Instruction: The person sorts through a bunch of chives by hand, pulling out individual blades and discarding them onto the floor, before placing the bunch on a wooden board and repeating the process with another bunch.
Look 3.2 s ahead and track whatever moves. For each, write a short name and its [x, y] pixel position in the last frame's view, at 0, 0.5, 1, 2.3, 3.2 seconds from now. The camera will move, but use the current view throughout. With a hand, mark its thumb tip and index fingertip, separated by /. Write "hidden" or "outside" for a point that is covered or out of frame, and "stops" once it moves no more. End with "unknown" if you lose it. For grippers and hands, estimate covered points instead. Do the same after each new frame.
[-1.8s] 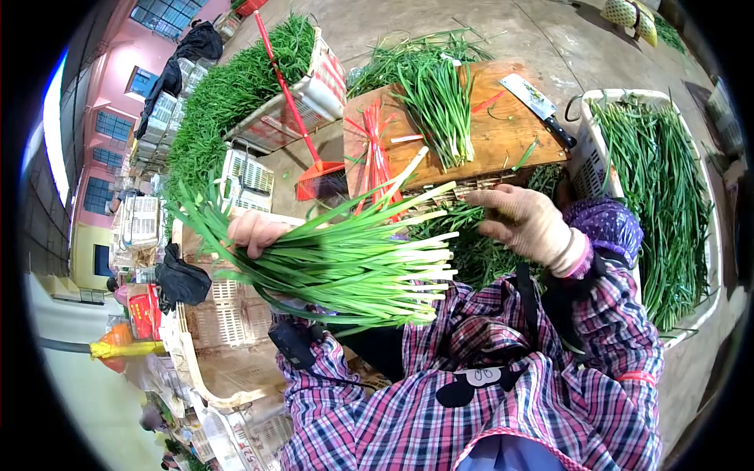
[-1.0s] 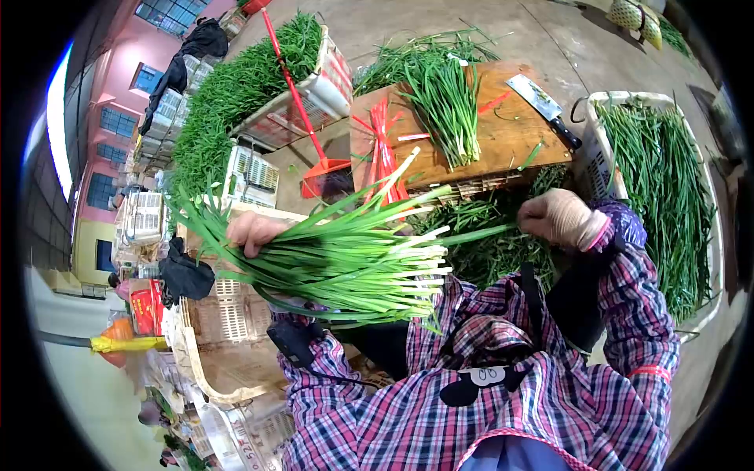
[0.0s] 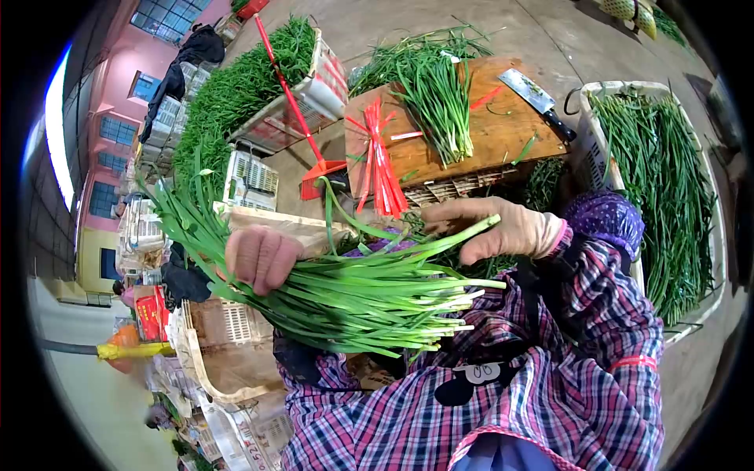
bunch of green chives: [342, 297] [336, 301] [350, 232] [318, 191] [350, 202]
left hand: [226, 268]/[234, 278] [218, 262]/[229, 281] [281, 214]/[278, 212] [236, 217]/[257, 197] [257, 211]/[264, 200]
right hand: [465, 263]/[428, 213] [487, 259]/[486, 259] [429, 262]/[405, 264] [459, 256]/[462, 260] [394, 268]/[395, 265]

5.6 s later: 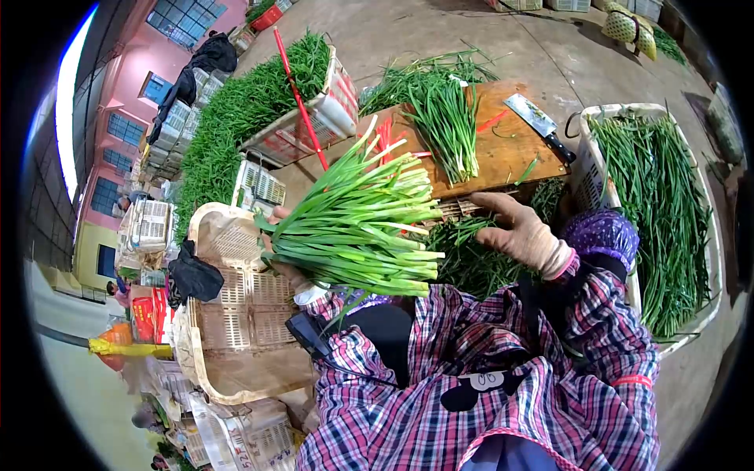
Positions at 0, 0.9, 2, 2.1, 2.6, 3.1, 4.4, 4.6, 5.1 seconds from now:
bunch of green chives: [348, 226] [361, 237] [329, 236] [330, 234] [320, 243] [332, 229] [343, 196] [326, 201] [335, 211]
left hand: [268, 224]/[275, 211] [267, 210]/[272, 208] [240, 219]/[255, 215] [242, 218]/[254, 216] [238, 226]/[246, 218] [240, 201]/[257, 197] [237, 162]/[267, 148] [222, 186]/[245, 171] [239, 198]/[253, 192]
right hand: [480, 235]/[477, 197] [448, 229]/[432, 209] [506, 240]/[504, 226] [494, 245]/[496, 218] [414, 244]/[412, 236] [429, 231]/[413, 213] [514, 257]/[522, 251] [503, 250]/[505, 229] [489, 252]/[489, 255]

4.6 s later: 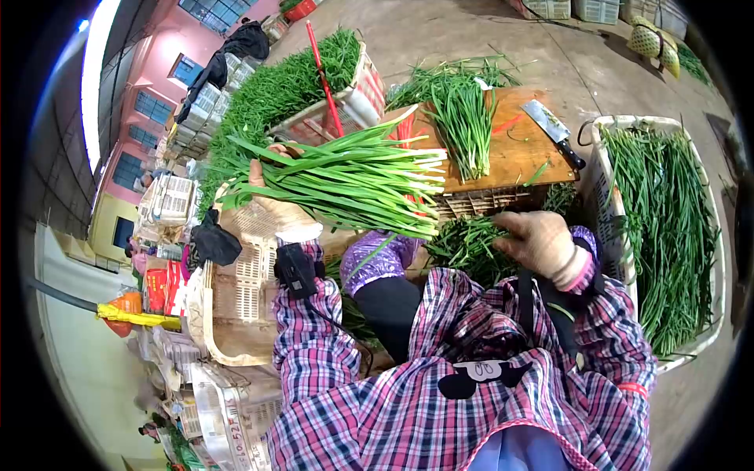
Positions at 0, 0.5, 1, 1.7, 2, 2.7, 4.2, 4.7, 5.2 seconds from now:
bunch of green chives: [342, 180] [350, 191] [365, 185] [356, 185] [358, 181] [374, 179] [365, 175] [369, 190] [350, 188]
left hand: [251, 159]/[273, 148] [265, 172]/[278, 168] [291, 163]/[305, 158] [286, 166]/[300, 158] [278, 178]/[295, 167] [302, 183]/[313, 168] [286, 188]/[301, 171] [283, 187]/[297, 173] [268, 191]/[280, 180]
right hand: [498, 239]/[502, 220] [482, 237]/[483, 241] [431, 255]/[437, 230] [427, 213]/[436, 195] [475, 265]/[477, 266] [431, 216]/[421, 229] [436, 234]/[427, 217] [439, 283]/[431, 290] [478, 252]/[474, 207]

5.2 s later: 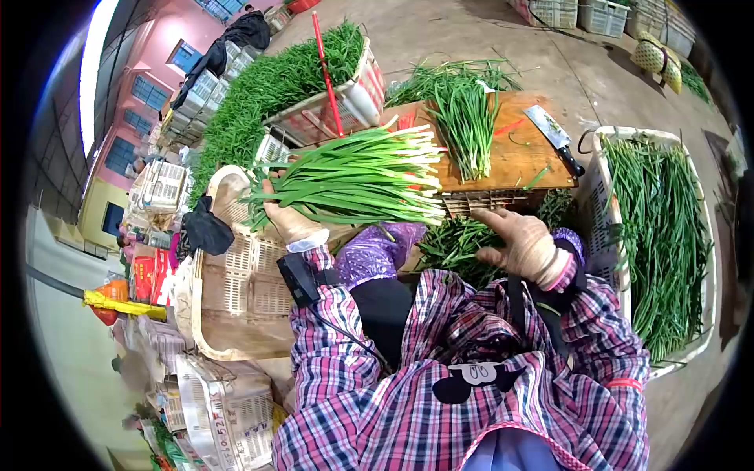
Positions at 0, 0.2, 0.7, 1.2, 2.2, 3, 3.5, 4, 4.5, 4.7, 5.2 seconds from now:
bunch of green chives: [351, 180] [357, 182] [367, 192] [369, 195] [336, 190] [355, 196] [343, 204] [349, 209] [355, 210] [357, 209] [375, 209]
left hand: [266, 180]/[278, 168] [273, 178]/[286, 167] [286, 185]/[303, 171] [296, 176]/[310, 172] [250, 194]/[261, 176] [262, 189]/[275, 173] [257, 200]/[268, 182] [268, 198]/[285, 183] [272, 201]/[291, 182] [283, 196]/[298, 185] [286, 198]/[299, 190]
right hand: [481, 251]/[479, 206] [439, 239]/[445, 202] [436, 210]/[437, 193] [451, 208]/[450, 192] [501, 266]/[496, 259] [453, 216]/[451, 221] [431, 252]/[430, 235] [404, 252]/[407, 233] [399, 262]/[387, 225] [392, 272]/[372, 250] [390, 280]/[366, 276]

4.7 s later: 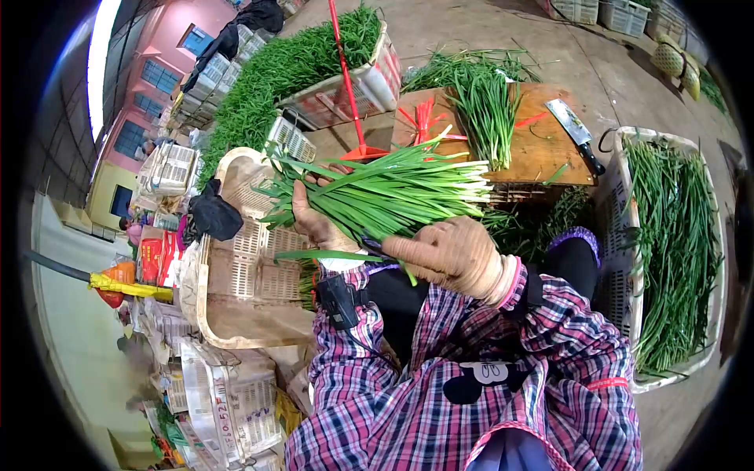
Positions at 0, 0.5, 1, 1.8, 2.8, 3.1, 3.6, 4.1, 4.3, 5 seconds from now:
bunch of green chives: [375, 197] [393, 197] [378, 200] [380, 197] [364, 202] [365, 202] [345, 200] [363, 203] [362, 210] [359, 212]
left hand: [296, 180]/[312, 169] [300, 183]/[314, 175] [296, 189]/[313, 170] [295, 186]/[312, 172] [276, 206]/[288, 187] [274, 207]/[284, 186] [254, 208]/[269, 190] [274, 208]/[285, 190] [269, 201]/[277, 181] [277, 202]/[288, 184]
right hand: [412, 266]/[392, 243] [408, 273]/[382, 268] [423, 266]/[429, 250] [427, 238]/[437, 235] [420, 214]/[417, 213] [420, 211]/[414, 207] [456, 230]/[449, 209] [432, 210]/[416, 205] [430, 233]/[414, 219] [484, 182]/[480, 156]

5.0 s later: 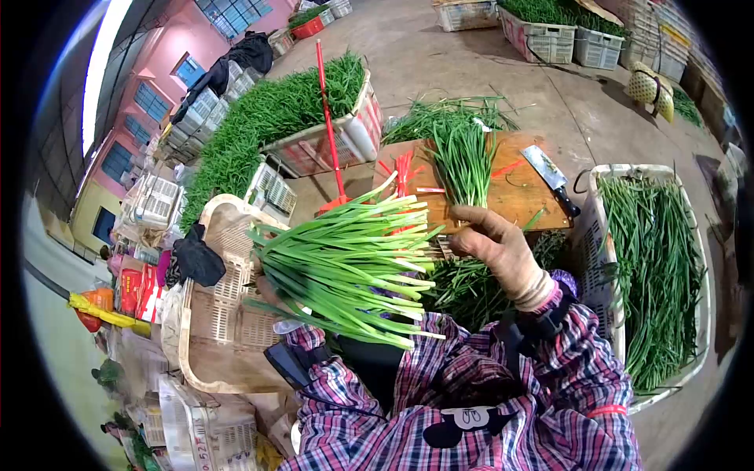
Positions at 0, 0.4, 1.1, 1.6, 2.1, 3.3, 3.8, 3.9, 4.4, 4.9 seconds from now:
bunch of green chives: [339, 266] [340, 275] [349, 269] [339, 259] [366, 242] [499, 139] [520, 225] [519, 225] hidden hidden
left hand: [259, 253]/[270, 236] [261, 262]/[273, 249] [267, 214]/[284, 213] [257, 203]/[273, 198] [307, 184]/[326, 186] [529, 171]/[507, 160] [556, 201]/[537, 143] [543, 195]/[529, 154] [536, 170]/[515, 155] [563, 165]/[539, 143]
right hand: [459, 240]/[456, 214] [512, 239]/[509, 235] [447, 264]/[439, 249] [493, 267]/[494, 271] [447, 267]/[448, 239] [458, 226]/[476, 188] [539, 196]/[518, 184] [542, 198]/[519, 187] [509, 225]/[487, 219] [512, 235]/[491, 225]

